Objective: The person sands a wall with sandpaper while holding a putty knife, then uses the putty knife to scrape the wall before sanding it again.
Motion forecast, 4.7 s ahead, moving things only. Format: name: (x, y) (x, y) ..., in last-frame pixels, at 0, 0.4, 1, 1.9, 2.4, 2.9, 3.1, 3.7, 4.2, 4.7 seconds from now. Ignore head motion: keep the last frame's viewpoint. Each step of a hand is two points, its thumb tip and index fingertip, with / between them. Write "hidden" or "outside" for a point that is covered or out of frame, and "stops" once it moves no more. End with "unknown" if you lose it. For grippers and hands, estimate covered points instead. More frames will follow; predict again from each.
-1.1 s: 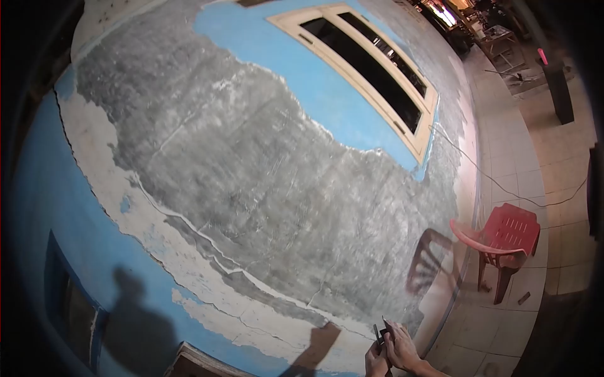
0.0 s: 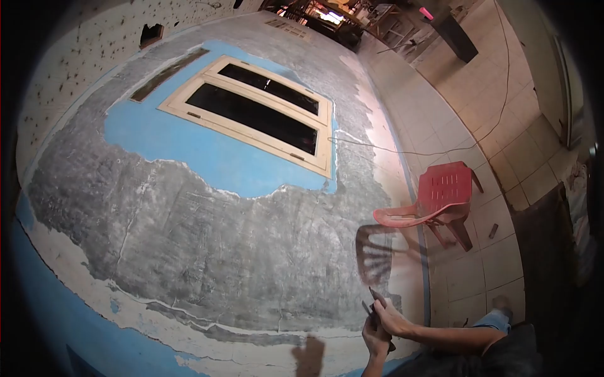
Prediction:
folded beige sandpaper: (377, 297) (372, 308) (352, 321) (316, 324) (303, 342) (302, 341) (321, 343) (315, 339) (320, 339) (312, 336)
putty knife bunched with reddish sandpaper: (370, 315) (362, 313) (362, 338) (250, 372) (257, 372) hidden hidden hidden hidden hidden
left hand: (379, 313)/(378, 311) (374, 315)/(378, 317) (331, 345)/(335, 337) (253, 365)/(248, 372) (253, 367)/(259, 370) unknown
right hand: (374, 304)/(372, 296) (372, 311)/(372, 301) (350, 327)/(350, 318) (321, 333)/(314, 321) (305, 353)/(295, 346) (302, 354)/(296, 346) (316, 356)/(309, 347) (310, 351)/(305, 344) (314, 352)/(307, 342) (306, 351)/(300, 340)

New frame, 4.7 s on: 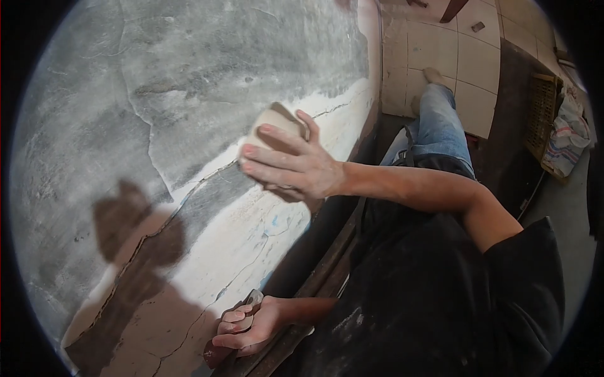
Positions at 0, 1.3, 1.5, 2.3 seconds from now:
folded beige sandpaper: (269, 143) (286, 138) (253, 143) (287, 131)
right hand: (268, 189)/(246, 173) (281, 191)/(260, 170) (263, 198)/(240, 177) (279, 183)/(258, 157)

